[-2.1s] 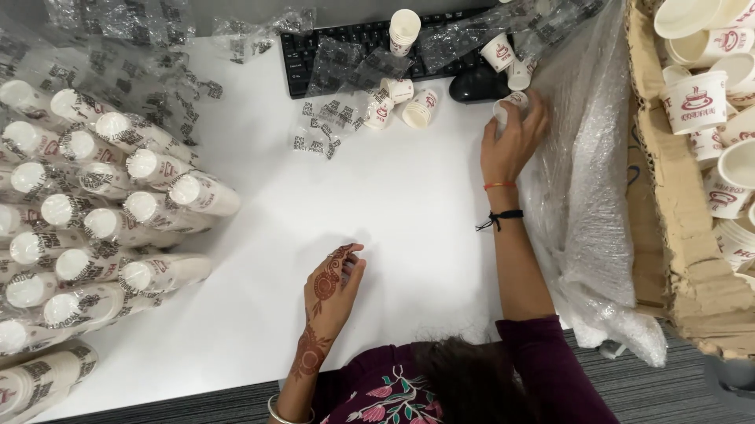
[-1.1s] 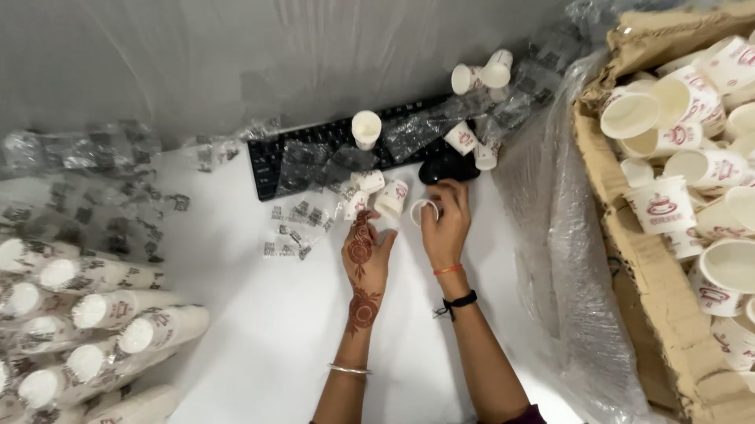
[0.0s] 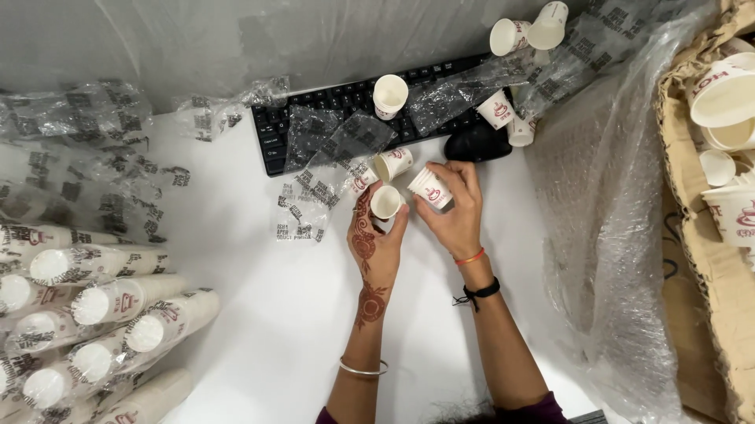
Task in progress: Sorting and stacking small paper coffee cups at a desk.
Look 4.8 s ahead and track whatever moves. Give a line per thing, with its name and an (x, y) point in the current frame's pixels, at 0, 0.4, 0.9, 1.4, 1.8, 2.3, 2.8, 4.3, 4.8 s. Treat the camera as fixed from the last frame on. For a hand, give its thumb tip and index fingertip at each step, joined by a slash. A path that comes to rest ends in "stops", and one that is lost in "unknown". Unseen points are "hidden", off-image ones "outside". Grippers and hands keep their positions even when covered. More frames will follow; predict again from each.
stack of white paper cups: (389, 95) (389, 95) (389, 95) (389, 95) (389, 95) (389, 95) (389, 95) (387, 108) (473, 175)
white paper cup with red print: (431, 187) (435, 186) (413, 203) (399, 212) (400, 227) stops
white paper cup with red print: (362, 178) (362, 178) (362, 178) (362, 178) (356, 173) (366, 173) (361, 188) (373, 202) (381, 201)
white paper cup with red print: (393, 164) (393, 164) (393, 164) (393, 164) (393, 164) (410, 173) (452, 169) hidden hidden
left hand: (404, 206)/(381, 184) (394, 201)/(374, 183) (401, 206)/(390, 178) (418, 209)/(399, 189) (370, 201)/(364, 181) (377, 195)/(348, 172) (379, 195)/(357, 183) (390, 213)/(378, 178) (397, 217)/(377, 180)
right hand: (417, 197)/(430, 166) (420, 195)/(432, 164) (405, 220)/(409, 189) (406, 220)/(399, 189) (430, 202)/(404, 167) (402, 193)/(411, 163) (441, 183)/(472, 165) (390, 125)/(375, 88) (470, 196)/(490, 157)

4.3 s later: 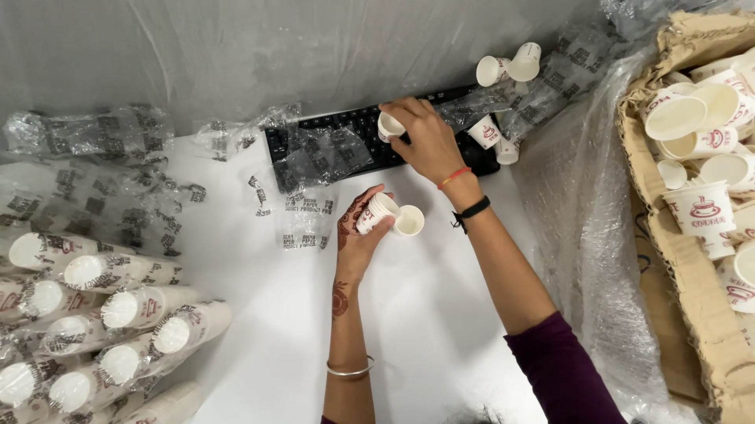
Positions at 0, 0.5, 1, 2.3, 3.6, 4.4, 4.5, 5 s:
stack of white paper cups: (390, 125) (471, 182) (475, 182) (433, 199) (393, 219) stops
white paper cup with red print: hidden hidden (435, 244) (435, 244) (435, 244) (436, 200) (434, 202) hidden
white paper cup with red print: hidden hidden (490, 216) (490, 216) (490, 216) (477, 231) (476, 232) (471, 238)
left hand: (394, 218)/(383, 187) (402, 222)/(382, 189) (405, 228)/(386, 193) (401, 221)/(384, 188) (422, 233)/(399, 200) (425, 233)/(405, 200) stops
right hand: (394, 139)/(381, 106) (467, 200)/(485, 164) (477, 195)/(489, 165) (427, 221)/(424, 179) (447, 285)/(438, 242) (448, 188)/(442, 182) (450, 199)/(440, 185) (483, 247)/(461, 224)

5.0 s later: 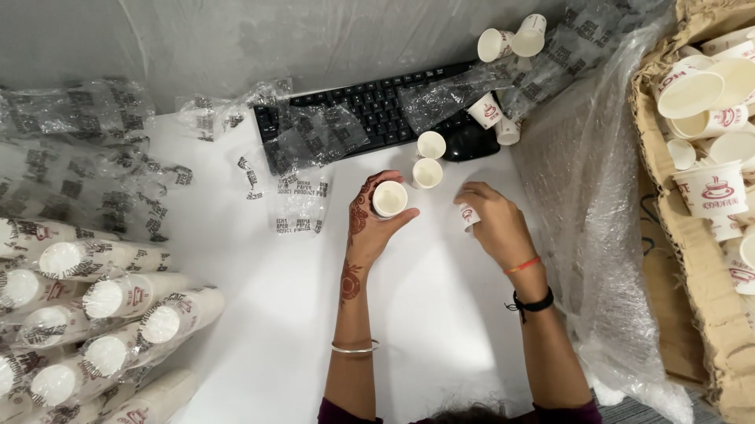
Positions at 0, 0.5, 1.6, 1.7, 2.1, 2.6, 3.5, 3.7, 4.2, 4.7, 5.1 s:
stack of white paper cups: (389, 199) (387, 199) (383, 214) (383, 214) (383, 215) (382, 214) (374, 208) (373, 198) (403, 203) (400, 209) (408, 206)
white paper cup with red print: (431, 145) (431, 145) (431, 145) (431, 145) (431, 145) (431, 145) (431, 145) (431, 145) (445, 142) (401, 208) hidden
white paper cup with red print: (470, 214) (438, 164) hidden hidden hidden hidden hidden hidden hidden hidden hidden
left hand: (420, 212)/(399, 176) (413, 221)/(388, 167) (358, 182)/(376, 166) (358, 181)/(378, 168) (369, 184)/(382, 171) (374, 183)/(382, 174) (369, 192)/(372, 188) (376, 197)/(373, 183) (389, 187)/(403, 184) (388, 188)/(405, 188) (403, 191)/(415, 188)
right hand: (478, 223)/(455, 200) (442, 158)/(442, 145) (385, 231)/(393, 209) (385, 228)/(390, 206) (388, 222)/(391, 201) (389, 223)/(390, 205) (409, 203)/(418, 183) (425, 193)/(429, 175) (454, 173)/(440, 158) (415, 232)/(411, 235) (483, 144)/(509, 116)

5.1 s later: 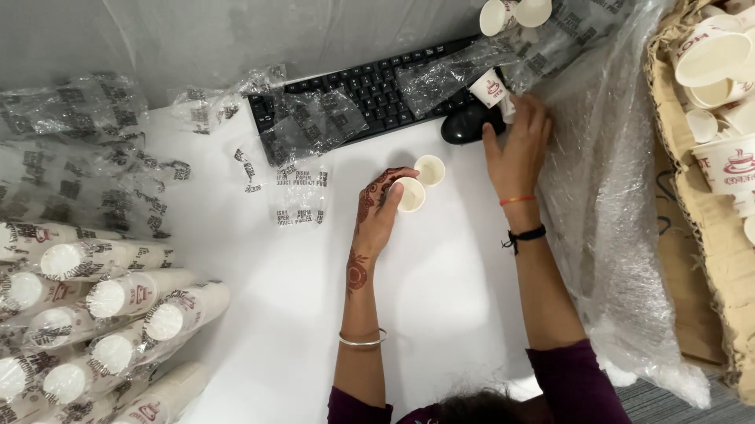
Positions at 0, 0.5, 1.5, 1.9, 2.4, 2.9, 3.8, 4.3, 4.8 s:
stack of white paper cups: (408, 194) (401, 189) (386, 183) (385, 177) (386, 204) stops
white paper cup with red print: (488, 87) (473, 90) (436, 205) stops
white paper cup with red print: (508, 108) (499, 107) (476, 104) (476, 104) (497, 131) (495, 217) (453, 318) hidden hidden
white paper cup with red print: (497, 16) (497, 16) (497, 15) (471, 134) (466, 254) (466, 281) (440, 305) (429, 298) (436, 302)
white paper cup with red print: (532, 11) (532, 11) (481, 117) (464, 153) (421, 238) (421, 238) (421, 238) (432, 246) (435, 282)
black computer mouse: (470, 125) (466, 135) (505, 156) stops
left hand: (401, 180)/(415, 175) (398, 177)/(411, 173) (386, 172)/(394, 159) (388, 168)/(396, 153) (375, 199)/(366, 170) (477, 313)/(481, 278) (454, 314)/(433, 266) (446, 316)/(428, 283) (453, 315)/(424, 263)
right hand: (487, 126)/(514, 95) (462, 107)/(479, 88) (487, 21)/(502, 18) (461, 143)/(458, 119) (477, 156)/(485, 126) (479, 226)/(482, 212) (465, 333)/(445, 289) (450, 276)/(440, 264) (452, 307)/(450, 297)

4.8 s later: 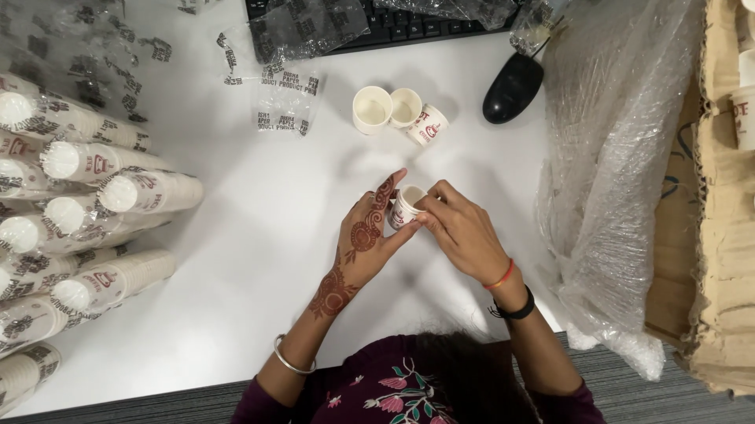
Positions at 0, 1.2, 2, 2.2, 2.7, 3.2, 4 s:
stack of white paper cups: (372, 110) (372, 110) (372, 107) (366, 114) (361, 125) (384, 136) (471, 168)
white paper cup with red print: (406, 210) (404, 197) (442, 119) (419, 94) (425, 103) hidden hidden
left hand: (420, 224)/(402, 169) (421, 218)/(400, 157) (388, 131)/(360, 76) (382, 134)/(358, 94) (377, 147)/(351, 108) (392, 163)/(376, 119) (259, 56)/(199, 31)
right hand: (419, 212)/(421, 207) (422, 210)/(421, 205) (452, 127)/(467, 93) (419, 108)/(437, 58) (403, 131)/(421, 73) (370, 167)/(369, 108) (494, 159)/(483, 140)

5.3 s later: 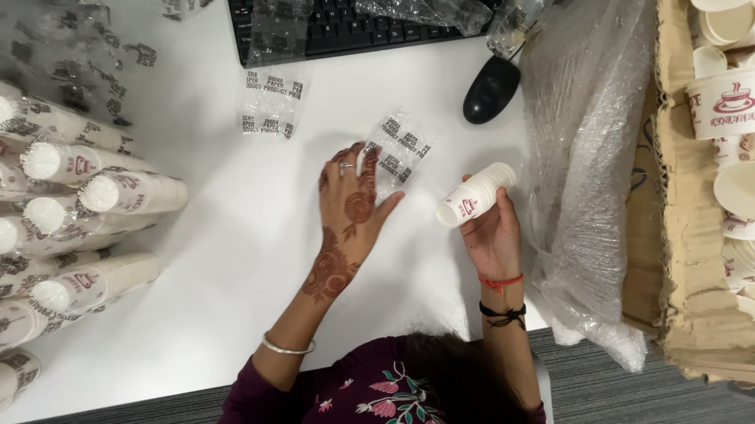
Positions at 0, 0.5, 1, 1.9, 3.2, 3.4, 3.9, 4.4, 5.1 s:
stack of white paper cups: (477, 194) (485, 191) (491, 183) (491, 178) (468, 176) (460, 177) (434, 182) (422, 187) (430, 188)
clear printed plastic sleeve: (387, 159) (379, 172) (353, 189) (360, 184) (339, 209) (335, 214) (328, 217) (327, 218) (334, 208)
left hand: (401, 192)/(371, 153) (396, 191)/(382, 127) (383, 216)/(389, 149) (409, 211)/(404, 141) (410, 214)/(414, 158) (413, 215)/(416, 160) (410, 216)/(404, 163) (418, 211)/(414, 149) (420, 207)/(426, 142)
right hand: (504, 189)/(484, 172) (511, 188)/(497, 173) (504, 187)/(518, 171) (505, 179)/(512, 163) (478, 180)/(507, 160) (468, 180)/(501, 154) (432, 193)/(462, 150) (418, 202)/(437, 165) (436, 208)/(442, 192)

